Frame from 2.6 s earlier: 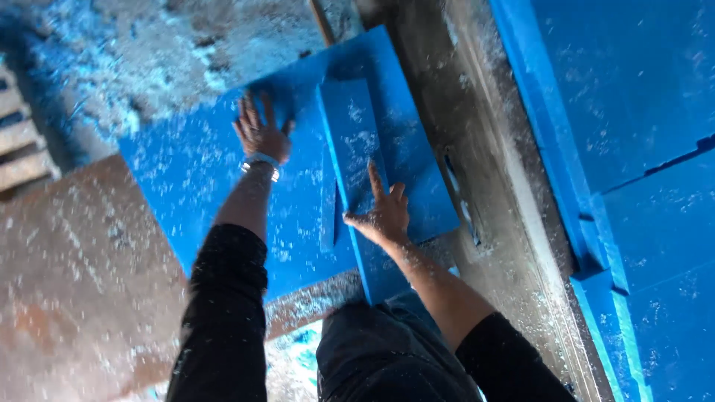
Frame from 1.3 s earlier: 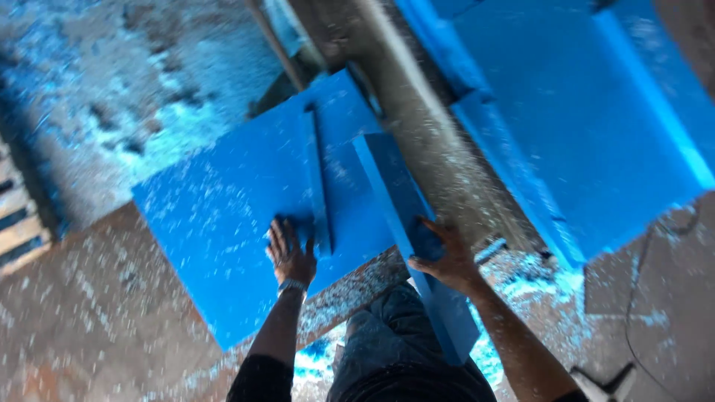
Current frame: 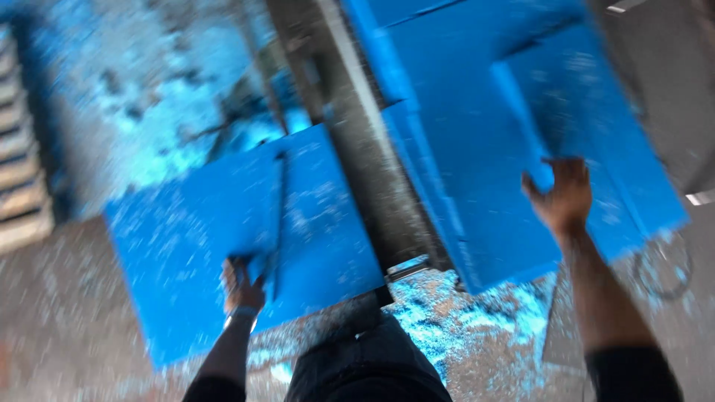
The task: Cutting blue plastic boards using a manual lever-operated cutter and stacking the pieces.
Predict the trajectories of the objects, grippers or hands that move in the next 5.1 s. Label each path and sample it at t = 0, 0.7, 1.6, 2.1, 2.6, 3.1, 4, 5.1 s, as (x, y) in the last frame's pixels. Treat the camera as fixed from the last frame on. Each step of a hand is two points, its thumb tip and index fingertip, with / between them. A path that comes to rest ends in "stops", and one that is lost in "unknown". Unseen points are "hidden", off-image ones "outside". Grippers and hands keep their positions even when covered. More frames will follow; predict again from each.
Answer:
large blue plastic board: (244, 246) (225, 194) (225, 194) (261, 202) (273, 174) (270, 171) (288, 170) (280, 166)
thin blue push stick: (271, 227) (271, 227) (271, 227) (271, 227) (271, 227) (271, 227) (323, 164) (459, 291)
left hand: (263, 275)/(242, 258) (206, 238)/(191, 228) (151, 248)/(113, 225) (156, 229)/(158, 219) (169, 189)/(161, 193) (169, 185)/(158, 193) (302, 256)/(276, 211) (315, 253)/(288, 211)
right hand: (522, 176)/(538, 166) (353, 230)/(365, 214) (400, 252)/(414, 237) (386, 269)/(381, 255) (379, 220)/(389, 244) (367, 217)/(381, 246) (322, 206)/(321, 215) (483, 354)/(496, 363)

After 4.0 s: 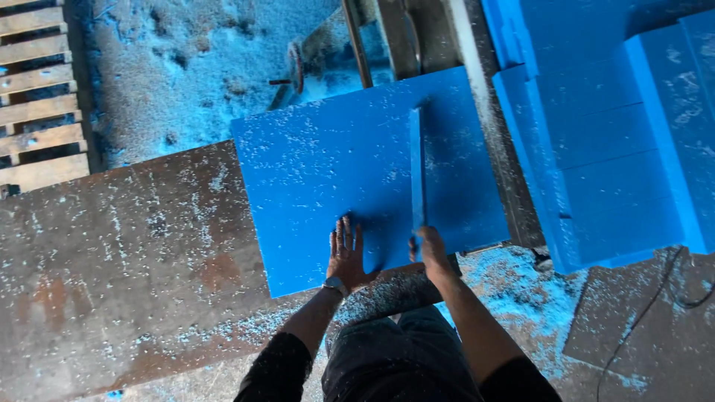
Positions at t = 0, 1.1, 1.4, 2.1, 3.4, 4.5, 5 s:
large blue plastic board: (369, 181) (358, 176) (364, 170) (364, 177) (358, 170) (360, 164) (365, 162)
thin blue push stick: (418, 184) (544, 322) (539, 314) (525, 311) (532, 305) (540, 298) (539, 300)
left hand: (378, 269)/(357, 224) (386, 265)/(366, 223) (386, 264)/(367, 219) (385, 265)/(364, 221) (382, 259)/(361, 216) (385, 256)/(361, 210) (384, 255)/(362, 208)
right hand: (413, 226)/(405, 233) (560, 380)/(570, 388) (555, 372)/(567, 384) (538, 368)/(549, 373) (547, 362)/(555, 372) (555, 354)/(564, 359) (553, 356)/(565, 364)

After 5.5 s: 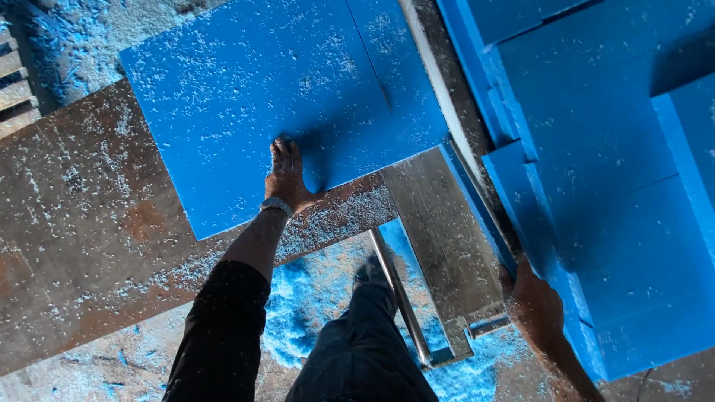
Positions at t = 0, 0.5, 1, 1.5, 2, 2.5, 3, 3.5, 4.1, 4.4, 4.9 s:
large blue plastic board: (263, 104) (263, 104) (263, 105) (247, 77) (227, 67) (240, 58) (225, 59) (241, 70) (245, 68) (238, 56) (246, 55)
thin blue push stick: (478, 212) (475, 218) (476, 205) (399, 147) (258, 72) stops
cut blue plastic plank: hidden (395, 69) (400, 61) (384, 15) (384, 15) (384, 15) (384, 15) outside outside outside (427, 71)
left hand: (324, 194)/(290, 143) (322, 195)/(289, 145) (322, 193)/(284, 147) (316, 179)/(275, 129) (232, 67)/(205, 33) outside (200, 50)/(177, 17) (245, 125)/(227, 97) (247, 123)/(227, 93) (250, 117)/(230, 86) (246, 124)/(231, 83)
right hand: (504, 273)/(520, 277) (494, 280)/(508, 289) (493, 265)/(509, 274) (419, 221)/(432, 222) (301, 125)/(318, 103) (311, 155)/(278, 123) (307, 60)/(319, 33) (365, 19)/outside outside outside (404, 133)/(458, 84)

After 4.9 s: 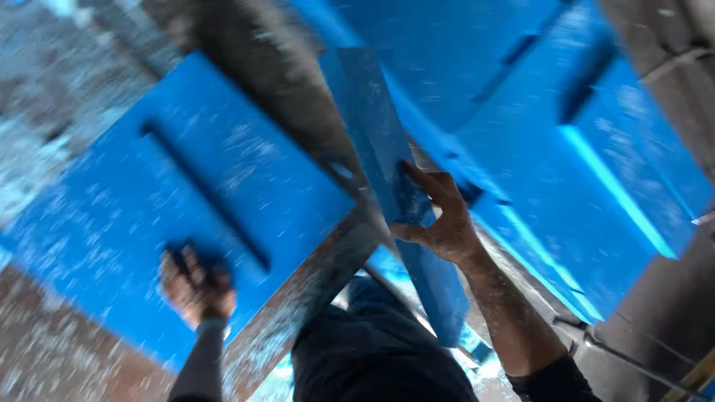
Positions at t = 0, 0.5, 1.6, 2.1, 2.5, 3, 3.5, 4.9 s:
large blue plastic board: (184, 212) (189, 231) (214, 239) (219, 236) (216, 238) (238, 233) (258, 220) (251, 207)
cut blue plastic plank: (394, 195) (513, 148) (462, 52) (445, 16) stops
long blue plastic slab: (523, 255) (523, 255) (523, 255) (523, 255) (381, 101) (374, 101) stops
left hand: (221, 268)/(187, 246) (220, 273)/(193, 259) (238, 280)/(209, 267) (241, 281)/(210, 275) (242, 286)/(209, 283) (191, 305)/(152, 327) (187, 285)/(166, 304) (163, 321)/(151, 310)
right hand: (390, 233)/(409, 167) (504, 179)/(510, 125) (459, 86)/(481, 59) (346, 207)/(342, 189) (322, 119)/(329, 91) (357, 231)/(372, 204) (376, 213)/(399, 207) (383, 217)/(387, 228)

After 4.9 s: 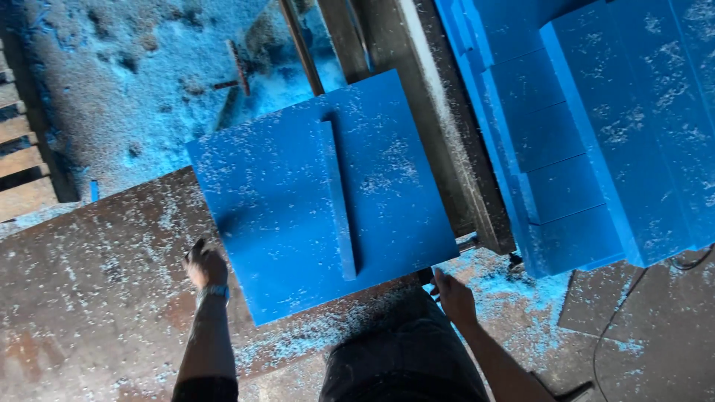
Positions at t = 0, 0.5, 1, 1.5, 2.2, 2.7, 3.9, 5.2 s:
large blue plastic board: (324, 198) (329, 188) (333, 183) (342, 181) (327, 181) (323, 192) (324, 181) (321, 176)
thin blue push stick: (337, 201) (337, 201) (337, 201) (337, 201) (436, 296) (496, 368) (483, 341) (488, 338)
left hand: (208, 253)/(204, 238) (236, 211)/(224, 211) (240, 210)/(230, 210) (278, 227)/(251, 210) (337, 284)/(313, 248) (339, 285)/(306, 253) (335, 275)/(308, 241) (334, 273)/(305, 239)
right hand: (436, 278)/(431, 287) (426, 248)/(425, 265) (433, 245)/(429, 253) (356, 249)/(382, 231) (449, 329)/(452, 328) (502, 383)/(514, 387) (490, 372)/(502, 377) (496, 370)/(505, 374)

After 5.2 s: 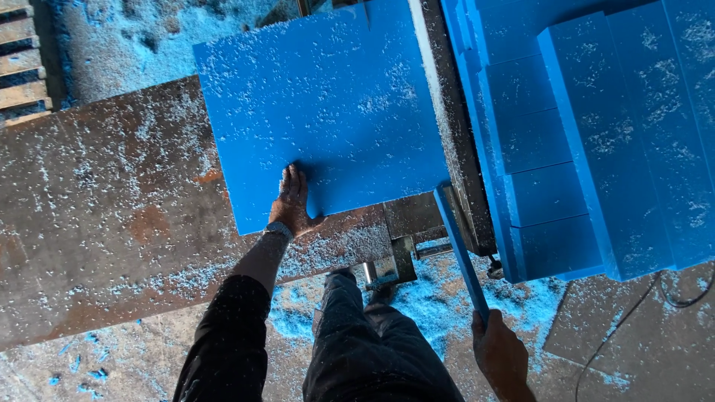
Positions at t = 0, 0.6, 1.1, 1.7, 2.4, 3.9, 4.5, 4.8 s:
large blue plastic board: (324, 115) (321, 114) (318, 120) (308, 119) (300, 118) (291, 91) (287, 96) (247, 96)
thin blue push stick: (463, 257) (466, 260) (460, 267) (460, 270) (467, 275) (249, 102) stops
cut blue plastic plank: hidden hidden hidden hidden (422, 136) outside stops
left hand: (325, 214)/(301, 174) (323, 214)/(299, 170) (324, 218)/(297, 173) (325, 220)/(297, 174) (322, 217)/(297, 174) (264, 80)/(256, 66) (256, 15)/outside (247, 53)/(209, 12)
right hand: (474, 319)/(484, 328) (477, 320)/(488, 332) (478, 322)/(490, 332) (474, 327)/(488, 336) (468, 325)/(481, 334) (326, 219)/(322, 213) (307, 206)/(308, 216) (276, 156)/(272, 167)

